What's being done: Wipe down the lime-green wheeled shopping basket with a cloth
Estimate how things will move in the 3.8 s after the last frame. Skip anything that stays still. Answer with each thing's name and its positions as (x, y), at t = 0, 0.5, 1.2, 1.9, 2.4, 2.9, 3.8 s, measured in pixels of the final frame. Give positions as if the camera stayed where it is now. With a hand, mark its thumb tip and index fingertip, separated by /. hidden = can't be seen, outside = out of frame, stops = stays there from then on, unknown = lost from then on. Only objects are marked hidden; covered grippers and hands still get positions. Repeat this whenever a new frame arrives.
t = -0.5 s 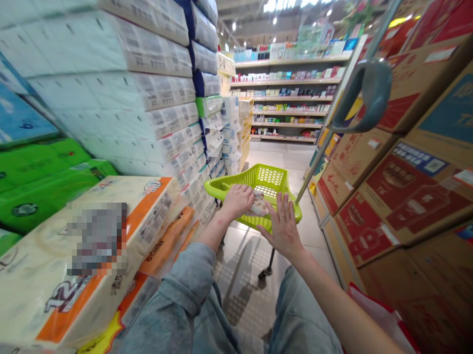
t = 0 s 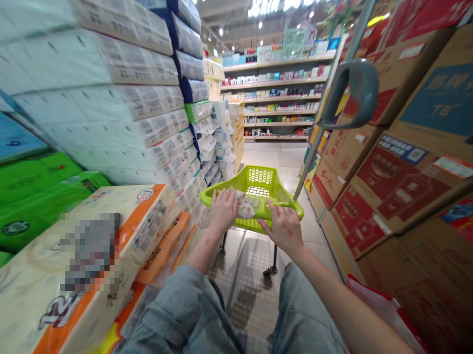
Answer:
lime-green wheeled shopping basket: (253, 195) (256, 195) (258, 198) (266, 196) (270, 197) (265, 196) (262, 197)
white patterned cloth: (243, 206) (240, 206) (232, 214) (251, 222) (276, 211) (276, 209) (315, 202)
left hand: (237, 201)/(237, 192) (238, 194)/(233, 201) (227, 221)/(228, 208) (252, 207)/(252, 200) (247, 199)/(251, 192) (251, 212)/(249, 219) (254, 216)/(247, 225)
right hand: (262, 220)/(267, 201) (274, 216)/(275, 208) (291, 211)/(288, 211) (251, 227)/(252, 204) (289, 207)/(288, 203) (276, 216)/(268, 206) (323, 202)/(317, 199)

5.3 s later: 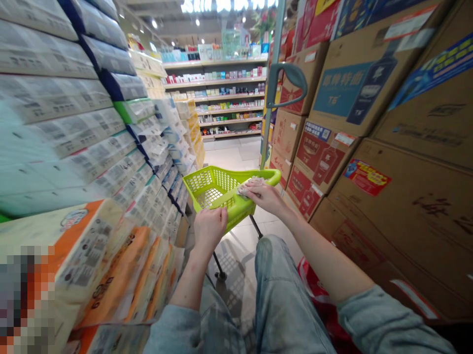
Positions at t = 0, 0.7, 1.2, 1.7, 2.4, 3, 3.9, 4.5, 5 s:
lime-green wheeled shopping basket: (223, 195) (221, 191) (222, 183) (220, 197) (217, 201) (218, 197) (209, 201) stops
white patterned cloth: (250, 187) (246, 184) (247, 173) (259, 187) (260, 197) (260, 195) (236, 209) (236, 205) (248, 199)
left hand: (226, 209)/(221, 219) (234, 203)/(228, 222) (237, 198)/(234, 215) (245, 200)/(243, 210) (227, 204)/(232, 207) (226, 199)/(232, 207) (221, 199)/(225, 208) (229, 202)/(231, 209) (228, 202)/(230, 210)
right hand: (247, 192)/(240, 190) (242, 175)/(243, 181) (248, 167)/(246, 170) (255, 196)/(251, 187) (260, 210)/(250, 202) (245, 202)/(247, 206) (239, 224)/(229, 222) (234, 211)/(233, 201) (236, 203)/(241, 201)

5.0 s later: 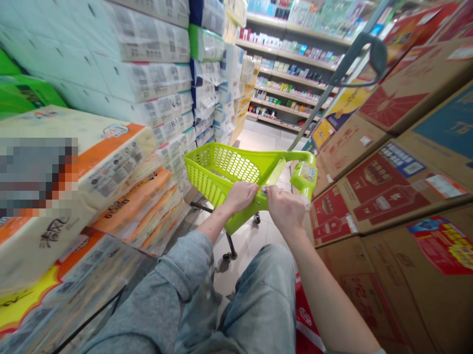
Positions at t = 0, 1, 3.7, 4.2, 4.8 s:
lime-green wheeled shopping basket: (236, 177) (243, 183) (244, 181) (247, 181) (249, 179)
white patterned cloth: (285, 195) (294, 194) (277, 188) (278, 187) (278, 192)
left hand: (259, 187)/(254, 195) (271, 199)/(266, 205) (261, 197)/(257, 207) (263, 197)/(259, 206) (268, 194)/(264, 203)
right hand: (269, 192)/(273, 193) (294, 179)/(292, 175) (278, 206)/(275, 197) (279, 197)/(278, 191) (284, 198)/(283, 199)

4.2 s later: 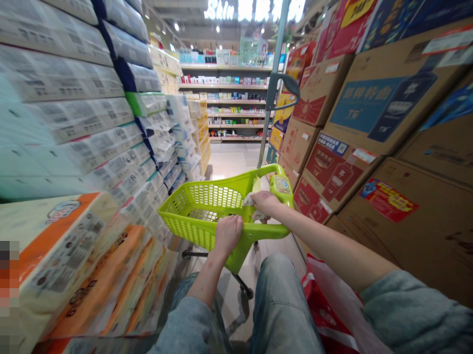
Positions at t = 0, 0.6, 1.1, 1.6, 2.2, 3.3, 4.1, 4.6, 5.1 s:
white patterned cloth: (251, 202) (252, 207) (277, 195) (256, 212) (275, 204) (258, 206) (252, 207) (260, 224) (255, 235)
left hand: (239, 218)/(240, 227) (244, 213)/(244, 222) (244, 208)/(244, 217) (247, 208)/(246, 216) (248, 210)/(247, 215) (235, 217)/(235, 213) (236, 216)/(232, 217) stops
right hand: (255, 211)/(253, 205) (259, 210)/(259, 211) (279, 193)/(279, 192) (257, 218)/(257, 207) (277, 210)/(276, 198) (258, 210)/(258, 206) (254, 222)/(248, 211) (261, 235)/(255, 230) unknown

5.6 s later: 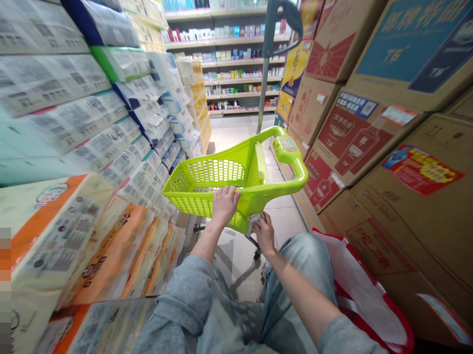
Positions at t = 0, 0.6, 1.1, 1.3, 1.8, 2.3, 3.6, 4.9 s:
lime-green wheeled shopping basket: (226, 182) (227, 181) (227, 181) (229, 179) (233, 183) (239, 187) (242, 190) (241, 192)
white patterned cloth: (254, 221) (254, 223) (263, 196) (259, 189) (273, 186) (288, 185) (260, 208) (248, 223)
left hand: (239, 193)/(236, 193) (241, 192)/(238, 192) (242, 190)/(239, 192) (244, 188)/(241, 190) (253, 198)/(254, 182) (240, 203)/(237, 204) (244, 209)/(238, 215) (242, 205)/(239, 214)
right hand: (257, 222)/(253, 219) (256, 222)/(253, 220) (266, 199)/(263, 193) (261, 191)/(257, 183) (274, 183)/(270, 175) (285, 184)/(278, 181) (264, 207)/(258, 198) (254, 219)/(247, 212)

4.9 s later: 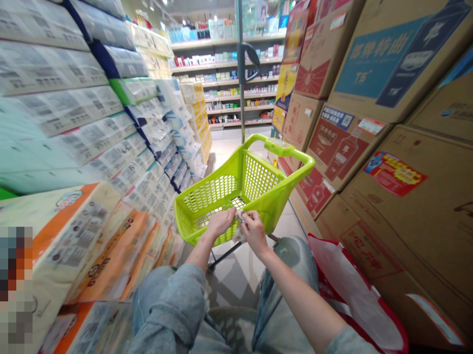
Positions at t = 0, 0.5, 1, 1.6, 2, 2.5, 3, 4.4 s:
white patterned cloth: (241, 225) (240, 224) (270, 224) (252, 219) (265, 220) (272, 206) (253, 216) (247, 209)
left hand: (235, 208)/(234, 218) (236, 208)/(234, 217) (237, 210)/(234, 218) (235, 210)/(234, 217) (236, 211)/(235, 217) (230, 206)/(236, 206) (216, 216)/(217, 227) unknown
right hand: (246, 221)/(240, 215) (244, 225)/(239, 219) (273, 219)/(269, 218) (255, 217)/(251, 214) (269, 212)/(266, 211) (276, 204)/(279, 192) (256, 213)/(255, 202) (252, 212)/(246, 201)

